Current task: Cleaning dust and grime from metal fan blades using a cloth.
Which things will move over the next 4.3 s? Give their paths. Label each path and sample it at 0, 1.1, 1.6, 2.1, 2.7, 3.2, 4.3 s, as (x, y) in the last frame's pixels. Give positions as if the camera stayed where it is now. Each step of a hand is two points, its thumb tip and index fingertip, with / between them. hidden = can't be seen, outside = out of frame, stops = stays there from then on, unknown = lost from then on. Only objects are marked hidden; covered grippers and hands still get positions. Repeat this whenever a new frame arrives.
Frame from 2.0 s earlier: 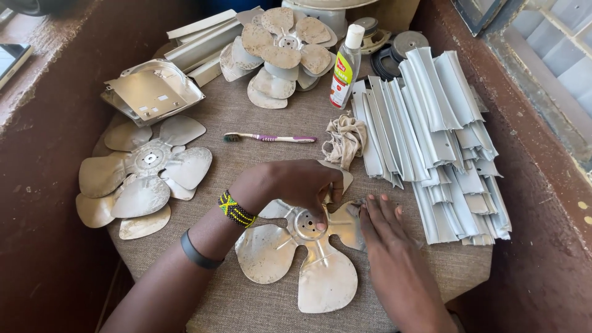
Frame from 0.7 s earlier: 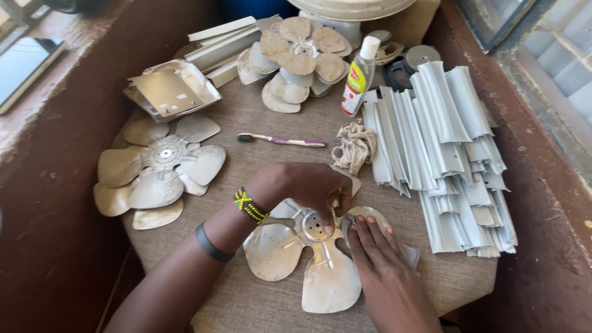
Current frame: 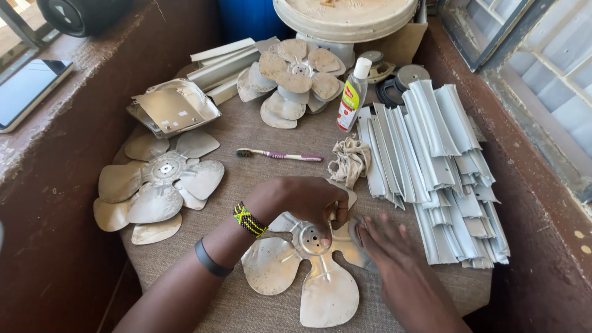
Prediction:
grey wiping cloth: (364, 239) (372, 238) (375, 255) (347, 254) (330, 263) (339, 284) (328, 276)
left hand: (323, 245)/(336, 225) (323, 244)/(337, 222) (324, 245)/(337, 222) (324, 242)/(340, 221) (329, 243)/(355, 223) stops
right hand: (401, 272)/(361, 226) (395, 277)/(373, 225) (425, 309)/(375, 256) (369, 289)/(336, 252) (329, 281)/(325, 256) (328, 299)/(351, 302) (344, 296)/(319, 263)

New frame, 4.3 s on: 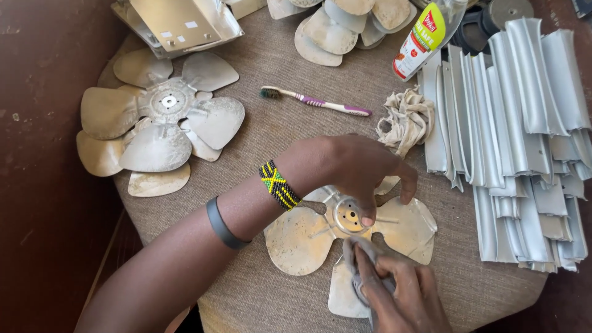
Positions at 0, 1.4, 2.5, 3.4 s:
grey wiping cloth: (364, 264) (366, 278) (366, 272) (421, 276)
right hand: (380, 288)/(356, 249) (350, 281)/(357, 287) (376, 284)/(351, 275) (434, 305)/(406, 274)

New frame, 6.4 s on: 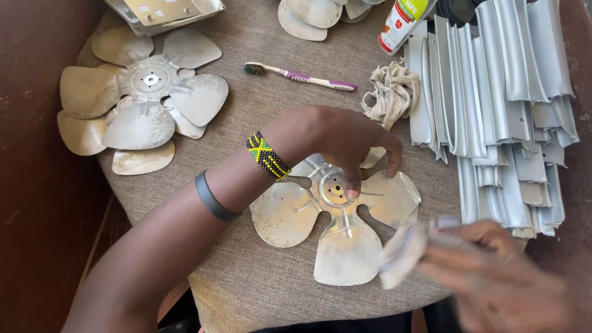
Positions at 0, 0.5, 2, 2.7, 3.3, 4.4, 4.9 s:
grey wiping cloth: (407, 250) (353, 263) (341, 234) (341, 235) (340, 248) (342, 235) (364, 258)
right hand: (430, 281)/(414, 263) (401, 290)/(367, 265) (367, 254)/(341, 226) (369, 256)/(338, 239) (380, 258)/(342, 248) (366, 257)/(342, 244) (396, 279)/(365, 266)

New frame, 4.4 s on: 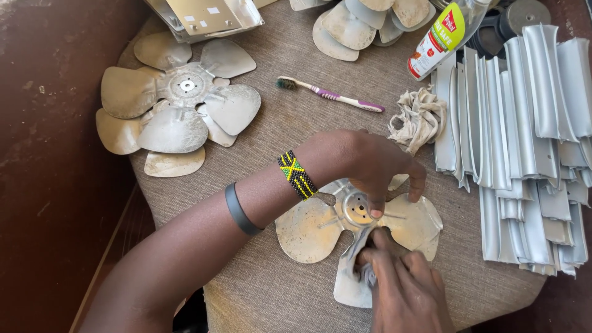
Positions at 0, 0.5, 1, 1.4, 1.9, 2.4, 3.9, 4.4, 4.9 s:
five-bladed metal fan: (361, 208) (361, 209) (360, 210) (362, 210) (360, 210) (359, 209) (373, 213) (368, 217) (367, 216)
grey wiping cloth: (363, 256) (380, 281) (380, 297) (347, 295) (348, 289) (371, 292) (535, 255) (403, 241) (404, 238)
left hand: (370, 217)/(409, 197) (371, 217)/(408, 197) (371, 217)/(408, 196) (372, 217)/(410, 197) (369, 217)/(408, 197) (371, 215)/(408, 197) (353, 169)/(344, 139) (384, 215)/(393, 194) (378, 208)/(389, 202)
right hand: (386, 281)/(362, 266) (411, 305)/(381, 289) (388, 322)/(386, 282) (370, 317)/(352, 299) (375, 291)/(360, 292) (382, 320)/(358, 291) (514, 250)/(520, 207) (398, 260)/(379, 235) (399, 252)/(400, 246)

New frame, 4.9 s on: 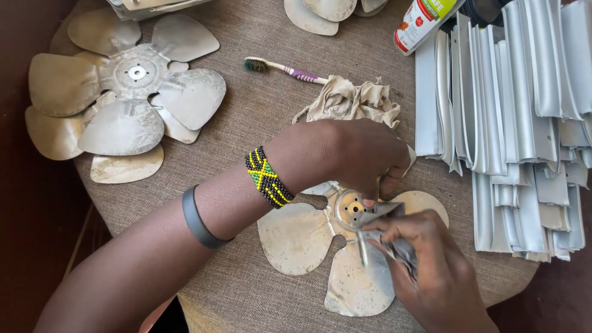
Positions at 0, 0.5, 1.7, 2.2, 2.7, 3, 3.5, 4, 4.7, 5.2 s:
grey wiping cloth: (393, 236) (420, 249) (350, 259) (354, 257) (352, 262) (351, 255) (344, 253) (345, 247) (354, 299) (351, 313)
right hand: (389, 251)/(389, 246) (422, 269)/(420, 257) (382, 277)/(349, 269) (370, 283)/(348, 263) (366, 292)/(344, 274) (369, 280)/(346, 264) (358, 274)/(340, 260) (367, 271)/(340, 253) (379, 324)/(346, 309) outside/(340, 321)

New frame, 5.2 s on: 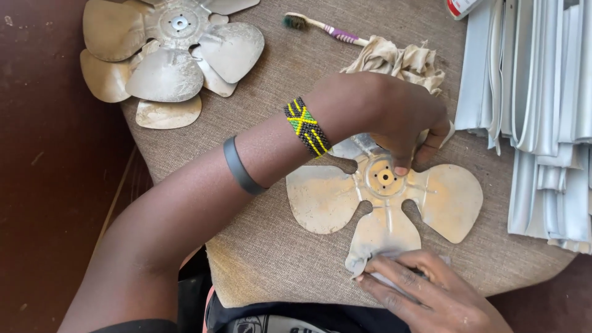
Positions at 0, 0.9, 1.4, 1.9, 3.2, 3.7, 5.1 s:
five-bladed metal fan: (385, 177) (385, 177) (385, 179) (386, 177) (387, 176) (387, 176) (369, 154)
grey wiping cloth: (375, 270) (386, 263) (415, 255) (389, 250) (390, 256) (387, 239) (398, 234)
left hand: (397, 174)/(414, 161) (398, 174)/(416, 162) (397, 174)/(414, 166) (395, 172)/(413, 169) (398, 174)/(417, 168) (403, 173)/(419, 169) (383, 145)/(393, 139)
right hand: (386, 299)/(362, 277) (407, 288)/(379, 273) (421, 282)/(395, 274) (397, 278)/(380, 272) (408, 275)/(383, 270) (411, 252)/(386, 253) (415, 242)/(391, 246)

